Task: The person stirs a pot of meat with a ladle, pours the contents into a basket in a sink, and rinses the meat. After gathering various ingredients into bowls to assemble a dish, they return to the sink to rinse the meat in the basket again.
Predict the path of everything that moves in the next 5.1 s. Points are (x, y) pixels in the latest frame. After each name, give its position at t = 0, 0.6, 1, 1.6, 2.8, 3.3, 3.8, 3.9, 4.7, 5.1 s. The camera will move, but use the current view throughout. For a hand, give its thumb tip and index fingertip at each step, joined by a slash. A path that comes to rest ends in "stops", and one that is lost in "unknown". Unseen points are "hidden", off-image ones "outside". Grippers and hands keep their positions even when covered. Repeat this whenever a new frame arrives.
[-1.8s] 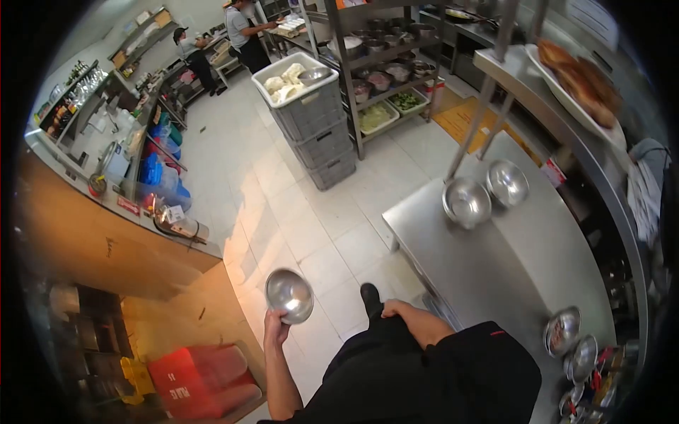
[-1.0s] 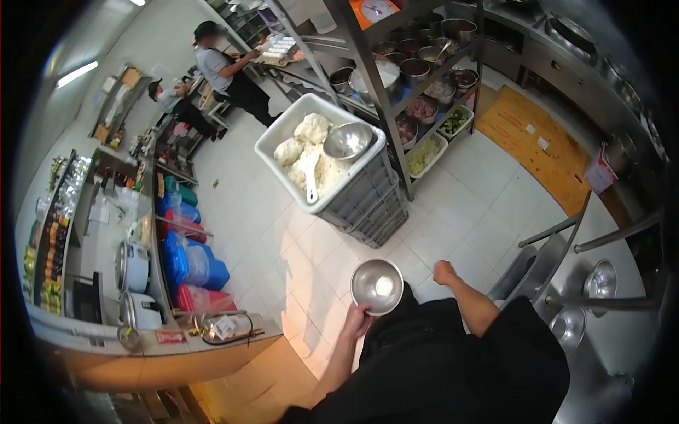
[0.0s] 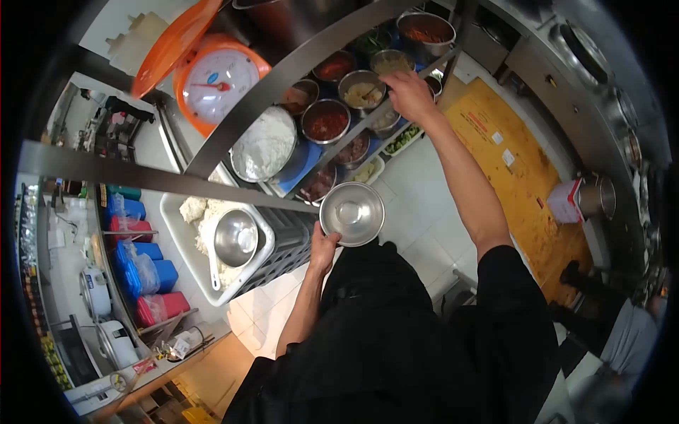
small steel mixing bowl: (351, 214) (383, 156) (382, 154) (396, 137) (380, 113) (386, 110) (426, 119) (422, 127) (412, 134) (431, 117)
handful of carrot and pepper strips: hidden hidden hidden hidden (383, 126) (396, 119) (426, 130) (420, 136) (409, 142) (426, 123)
left hand: (339, 234)/(334, 220) (360, 164)/(358, 155) (374, 171)/(368, 165) (391, 160)/(381, 155) (370, 135)/(362, 133) (380, 130)/(374, 121) (403, 131)/(399, 125) (399, 138)/(396, 132) (385, 141)/(384, 136) (405, 119)/(401, 116)
right hand: (396, 91)/(383, 76) (379, 81)/(378, 79) (368, 57)/(364, 56) (324, 53)/(320, 50) (339, 53)/(330, 53) (416, 77)/(405, 77) outside outside outside outside

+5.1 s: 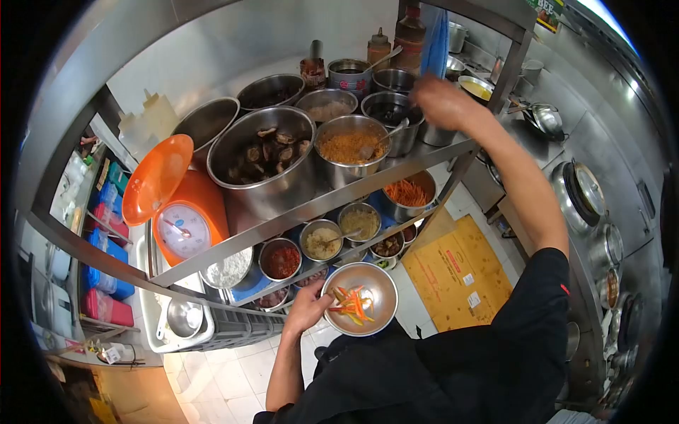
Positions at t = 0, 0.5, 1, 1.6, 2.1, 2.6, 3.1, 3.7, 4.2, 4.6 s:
small steel mixing bowl: (359, 299) (381, 277) (415, 227) (369, 271) (358, 303) (361, 314) (385, 289) (351, 297) (240, 409) outside
small metal spoon: hidden (430, 102) (433, 194) hidden hidden hidden hidden hidden hidden hidden
handful of carrot and pepper strips: (351, 304) (372, 288) (405, 240) (357, 279) (356, 311) (363, 319) (382, 294) (352, 302) (243, 413) outside
handful of pink meat slices: hidden hidden hidden hidden hidden hidden hidden (351, 291) (232, 411) outside
left hand: (331, 298)/(333, 290) (349, 271)/(355, 257) (385, 220)/(389, 212) (342, 263)/(347, 251) (339, 305)/(341, 296) (348, 317)/(346, 308) (368, 289)/(365, 277) (337, 307)/(334, 295) (240, 414)/(233, 406) outside
right hand: (429, 105)/(422, 102) (438, 98)/(436, 100) (462, 193)/(462, 189) (439, 105)/(428, 86) (410, 246)/(409, 244) (398, 231)/(401, 227) (403, 220)/(406, 216) (365, 277)/(363, 274) (231, 408)/(228, 407) outside

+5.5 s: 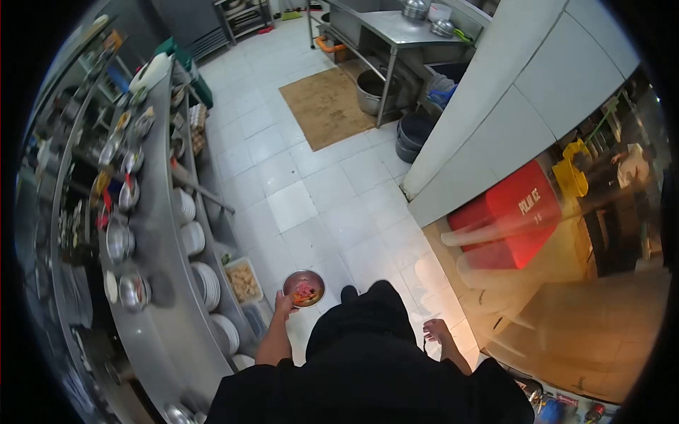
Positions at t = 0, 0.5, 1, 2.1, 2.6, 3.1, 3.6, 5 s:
small steel mixing bowl: (303, 288) (317, 139) (301, 107) (292, 20) (295, 11) (297, 14) (295, 14) (205, 79)
handful of carrot and pepper strips: (302, 297) (312, 163) hidden (290, 32) (292, 23) (294, 26) (293, 28) (218, 97)
handful of pink meat slices: (303, 288) (317, 138) (302, 107) (291, 21) (295, 12) (297, 15) (295, 14) (203, 82)
left hand: (292, 297)/(286, 291) (301, 160)/(296, 160) (302, 129)/(299, 132) (289, 29)/(282, 33) (290, 20)/(285, 23) (291, 23)/(286, 27) (291, 26)/(285, 29) (219, 93)/(219, 100)
right hand: (427, 326)/(424, 326) (421, 176)/(424, 178) (373, 26)/(375, 25) outside outside outside (377, 4)/(377, 6) (210, 95)/(210, 100)

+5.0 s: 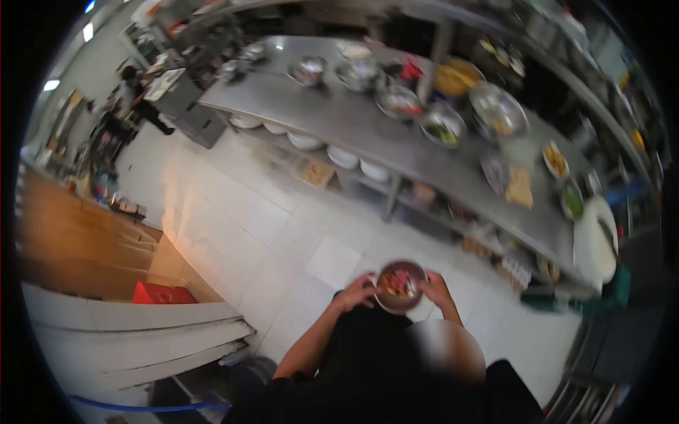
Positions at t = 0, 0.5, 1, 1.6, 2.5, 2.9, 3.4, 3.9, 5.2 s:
small steel mixing bowl: (401, 286) (396, 241) (389, 196) (370, 210) (384, 147) (494, 201) (548, 186) (545, 177) (545, 177)
white square plate: hidden hidden hidden hidden (367, 137) (488, 197) (541, 185) stops
white square plate: hidden hidden hidden hidden hidden (347, 199) (358, 197) (272, 160) (292, 73)
handful of pink meat slices: (401, 280) hidden hidden (366, 201) (376, 136) (489, 192) (544, 183) stops

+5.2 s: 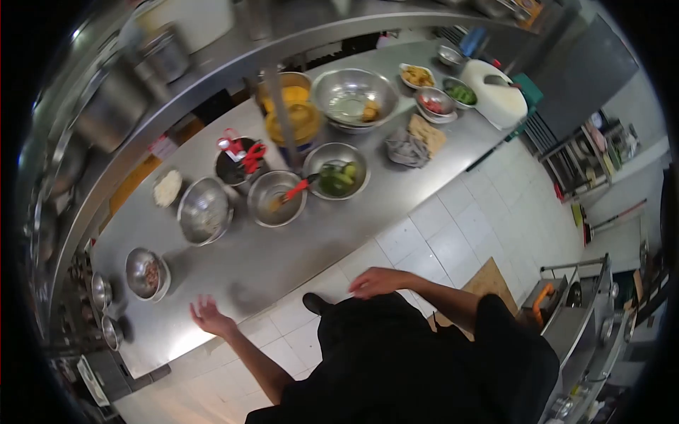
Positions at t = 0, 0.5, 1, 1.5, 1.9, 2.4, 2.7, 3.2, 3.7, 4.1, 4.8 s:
white square dish of fried tofu: (417, 76) (417, 76) (418, 77) (422, 62) (455, 109) (456, 234) (408, 327) (295, 419) outside outside outside
left hand: (198, 305)/(191, 301) (439, 144)/(433, 135) (404, 81)/(404, 86) (409, 71)/(412, 74) (439, 126)/(442, 129) (442, 268)/(444, 260) (397, 355)/(401, 345) outside/(288, 419) outside outside outside
right hand: (358, 295)/(352, 293) (471, 231)/(467, 226) (496, 240)/(495, 239) (504, 207)/(502, 205) (505, 140)/(499, 138) (448, 202)/(432, 210) (392, 295)/(379, 299) (284, 392)/(283, 394) outside outside outside

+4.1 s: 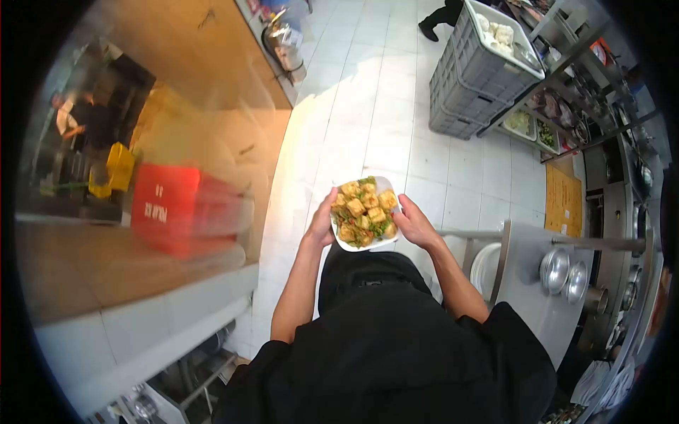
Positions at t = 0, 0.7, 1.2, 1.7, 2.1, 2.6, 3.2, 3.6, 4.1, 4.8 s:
white square dish of fried tofu: (365, 213) (389, 1) outside outside outside outside outside outside hidden hidden
left hand: (334, 188)/(356, 189) (360, 3)/(378, 14) outside outside outside outside outside outside outside (379, 30)/(378, 33)
right hand: (395, 212)/(393, 208) (406, 16)/(397, 15) outside outside outside outside outside outside outside (348, 76)/(349, 79)

